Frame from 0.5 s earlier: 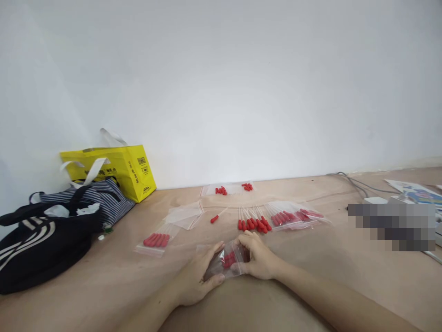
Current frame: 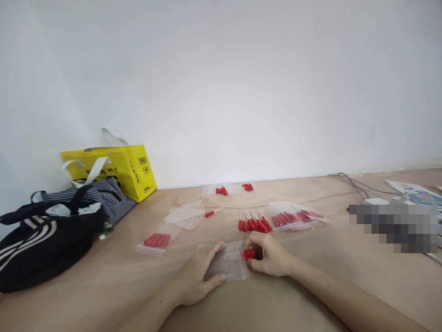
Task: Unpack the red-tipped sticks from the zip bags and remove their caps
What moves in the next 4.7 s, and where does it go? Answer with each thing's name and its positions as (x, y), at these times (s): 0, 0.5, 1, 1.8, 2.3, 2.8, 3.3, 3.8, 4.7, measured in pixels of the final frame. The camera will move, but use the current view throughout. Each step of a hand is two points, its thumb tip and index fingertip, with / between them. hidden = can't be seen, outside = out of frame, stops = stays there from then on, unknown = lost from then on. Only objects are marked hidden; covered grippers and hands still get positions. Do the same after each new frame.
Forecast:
clear zip bag: (223, 262) (221, 258) (217, 257) (165, 227) (183, 222) stops
clear zip bag: (158, 238) (158, 238) (158, 238) (158, 238) (166, 240) (175, 257) (211, 268) (228, 265) (231, 266)
bunch of red-tipped sticks: (249, 254) (269, 210) hidden hidden hidden hidden hidden hidden hidden
bunch of red-tipped sticks: (152, 241) (152, 241) (152, 241) (152, 241) (160, 243) (177, 257) (221, 277) (241, 270) (243, 271)
bunch of red-tipped sticks: (164, 240) (164, 240) (164, 240) (164, 240) (174, 240) (181, 247) (223, 255) (240, 259) (242, 259)
left hand: (221, 278)/(225, 246) (216, 274)/(220, 244) (212, 267)/(221, 252) (160, 227)/(156, 222) (154, 249)/(151, 244) (176, 264)/(171, 271) (226, 298)/(233, 253) (250, 284)/(246, 246) (242, 248)/(247, 256)
right hand: (254, 262)/(250, 257) (269, 215)/(266, 211) (235, 225)/(233, 228) (238, 239)/(237, 241) (241, 242)/(240, 245) (241, 244)/(239, 246) (251, 256)/(247, 258) (248, 249)/(250, 258) (249, 249)/(254, 264)

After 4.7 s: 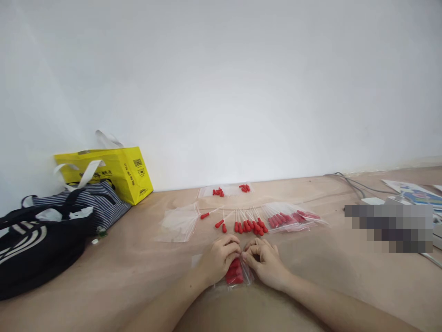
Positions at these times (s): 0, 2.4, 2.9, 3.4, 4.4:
clear zip bag: (222, 272) (224, 282) (219, 276) (225, 270) (225, 269)
bunch of red-tipped sticks: (235, 277) (232, 286) (230, 276) (237, 274) hidden
bunch of red-tipped sticks: (235, 264) (232, 274) (228, 263) (233, 258) (233, 257)
right hand: (244, 253)/(248, 268) (243, 263)/(246, 268) stops

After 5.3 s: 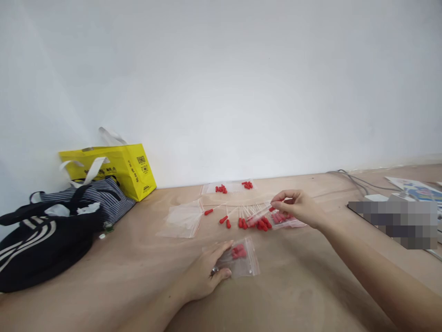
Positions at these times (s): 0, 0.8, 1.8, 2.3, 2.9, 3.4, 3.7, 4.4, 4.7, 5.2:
clear zip bag: (231, 259) (231, 261) (231, 260) (231, 262) (225, 260) (218, 257) (180, 223) (167, 232) stops
bunch of red-tipped sticks: (271, 209) (240, 223) hidden hidden hidden hidden hidden hidden hidden hidden
bunch of red-tipped sticks: (238, 251) (238, 252) (238, 253) (247, 260) (264, 236) (243, 218) (229, 222) hidden hidden hidden
left hand: (227, 272)/(233, 244) (229, 273)/(235, 246) (229, 274)/(234, 244) (230, 275)/(233, 246) (217, 275)/(218, 241) (206, 266)/(200, 254) (177, 222)/(172, 229) (182, 228)/(178, 221) (205, 221)/(208, 215) (220, 211)/(217, 206)
right hand: (270, 206)/(271, 207) (236, 221)/(237, 219) (242, 260)/(246, 257) (249, 273)/(251, 262) (263, 234)/(261, 232) (244, 214)/(237, 212) (233, 217)/(228, 219) (263, 215)/(262, 216) (301, 208)/(300, 209) (312, 215)/(302, 211)

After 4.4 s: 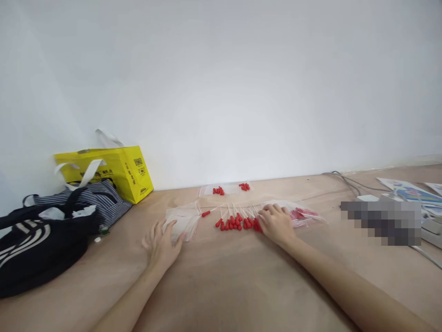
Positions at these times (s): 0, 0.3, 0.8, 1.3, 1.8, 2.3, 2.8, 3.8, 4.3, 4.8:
clear zip bag: (305, 214) (305, 214) (296, 211) (291, 205) (223, 272) (230, 271) (226, 273) (226, 282) (227, 286) (228, 287)
red-tipped stick: (207, 213) (207, 213) (210, 215) (213, 216) (218, 226) stops
bunch of red-tipped sticks: hidden hidden hidden (300, 206) (236, 261) (244, 270) (242, 271) (242, 280) stops
bunch of red-tipped sticks: hidden hidden hidden (298, 199) (238, 253) (233, 256) (231, 254) (236, 268) (236, 270) (236, 275)
left hand: (180, 231)/(176, 223) (203, 223)/(205, 217) (217, 213)/(215, 208) (222, 219)/(219, 219) (211, 229)/(216, 229) (236, 269)/(236, 246) (238, 266)/(241, 244) (242, 253)/(245, 263) (242, 255)/(247, 265) (245, 260)/(242, 265)
right hand: (260, 216)/(259, 218) (297, 210)/(296, 211) (307, 216)/(298, 212) (309, 201)/(305, 202) (259, 252)/(247, 254) (251, 247)/(256, 254) (250, 258)/(250, 261) (256, 262)/(247, 267) (253, 266)/(254, 272) (252, 266)/(255, 270)

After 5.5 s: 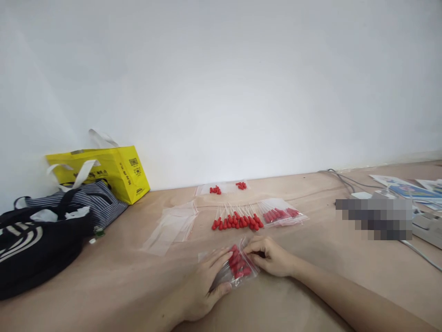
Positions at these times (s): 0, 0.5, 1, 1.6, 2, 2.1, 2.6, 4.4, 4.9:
bunch of red-tipped sticks: (241, 270) (238, 269) (239, 269) (258, 251) (263, 250) (264, 251) (278, 247) hidden (206, 228)
right hand: (250, 258)/(239, 262) (246, 283)/(241, 267) (249, 284)/(244, 267) (261, 256)/(258, 246) (264, 265)/(256, 250) (264, 267)/(255, 251) (281, 259)/(275, 252) (251, 260)/(253, 264) (259, 257)/(256, 259)

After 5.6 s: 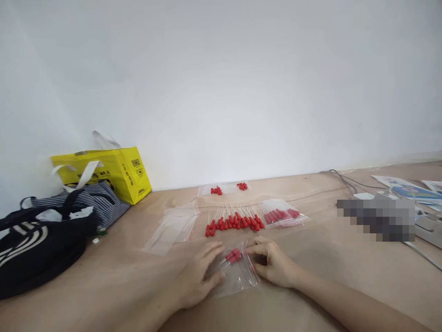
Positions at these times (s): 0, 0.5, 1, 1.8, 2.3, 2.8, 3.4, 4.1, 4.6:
clear zip bag: (228, 271) (227, 267) (229, 266) (225, 271) (225, 271) (225, 271) (225, 271) (173, 233) (167, 231)
bunch of red-tipped sticks: (233, 255) (239, 264) (264, 245) (220, 234) (211, 222) (211, 224) (211, 226) (206, 226) (206, 226)
left hand: (222, 272)/(225, 249) (229, 289)/(229, 250) (230, 288)/(228, 250) (227, 224)/(225, 229) (219, 207)/(218, 207) unknown
right hand: (254, 267)/(239, 261) (240, 272)/(241, 265) (265, 248)/(266, 244) (256, 266)/(245, 257) (262, 255)/(251, 247) (262, 256)/(250, 252) (259, 259)/(247, 256) (258, 261)/(250, 261) (272, 223)/(272, 220)

